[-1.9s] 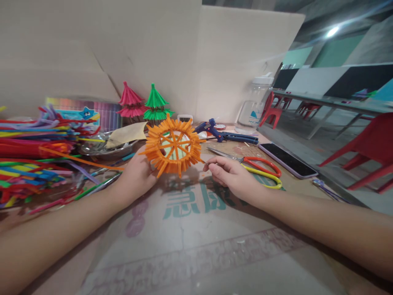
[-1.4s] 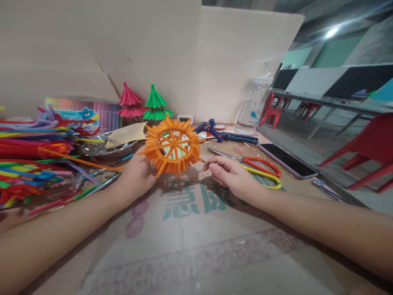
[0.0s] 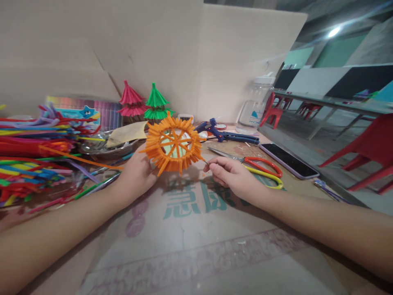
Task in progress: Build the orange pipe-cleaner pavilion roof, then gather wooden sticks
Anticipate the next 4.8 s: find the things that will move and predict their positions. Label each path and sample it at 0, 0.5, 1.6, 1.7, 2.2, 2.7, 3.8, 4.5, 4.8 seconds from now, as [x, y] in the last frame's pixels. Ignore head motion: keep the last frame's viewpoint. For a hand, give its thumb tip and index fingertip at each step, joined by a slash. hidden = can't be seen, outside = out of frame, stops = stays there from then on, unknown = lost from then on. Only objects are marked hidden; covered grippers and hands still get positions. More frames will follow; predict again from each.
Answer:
left hand: [162, 161]/[168, 158] [162, 162]/[169, 158] [163, 161]/[168, 159] [164, 161]/[169, 160] [162, 163]/[168, 159] [165, 156]/[161, 154] [166, 156]/[160, 155] [167, 155]/[159, 158] [167, 156]/[157, 159]

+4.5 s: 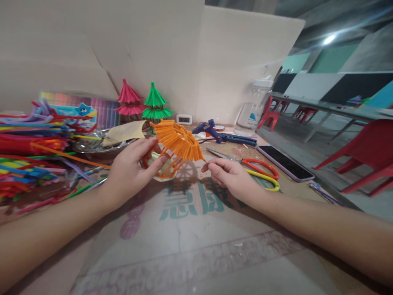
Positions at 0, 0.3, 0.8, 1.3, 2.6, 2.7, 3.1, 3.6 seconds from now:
left hand: [165, 155]/[156, 158] [165, 156]/[155, 159] [168, 160]/[164, 146] [167, 165]/[166, 167] [168, 161]/[175, 156] [169, 162]/[176, 156] [166, 161]/[174, 158] [169, 162]/[177, 162]

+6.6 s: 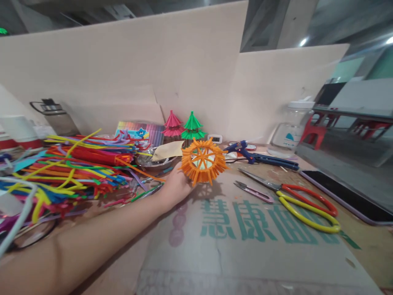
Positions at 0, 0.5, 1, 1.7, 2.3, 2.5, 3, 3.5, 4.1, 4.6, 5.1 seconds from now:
orange pipe-cleaner pavilion: [203, 161] [204, 161] [208, 163] [209, 165] [208, 162] [205, 162] [206, 166] stops
small thin stick: hidden hidden hidden hidden [247, 168] [242, 173] [241, 173] [240, 173] [239, 180] stops
left hand: [198, 179]/[203, 175] [202, 178]/[206, 175] [204, 175]/[208, 167] [201, 178]/[201, 173] [202, 177]/[202, 163] [197, 175]/[204, 168] [194, 174]/[194, 177] [206, 181]/[206, 178] [211, 178]/[207, 163] [207, 169]/[208, 159] [214, 177]/[209, 159]

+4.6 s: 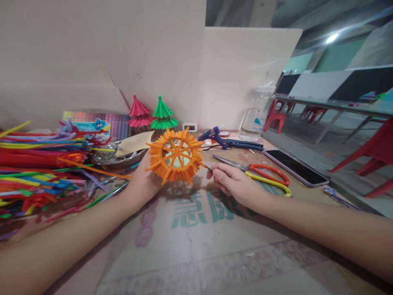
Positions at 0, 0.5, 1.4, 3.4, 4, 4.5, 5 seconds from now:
left hand: [174, 160]/[177, 150] [182, 168]/[177, 150] [180, 164]/[176, 148] unknown

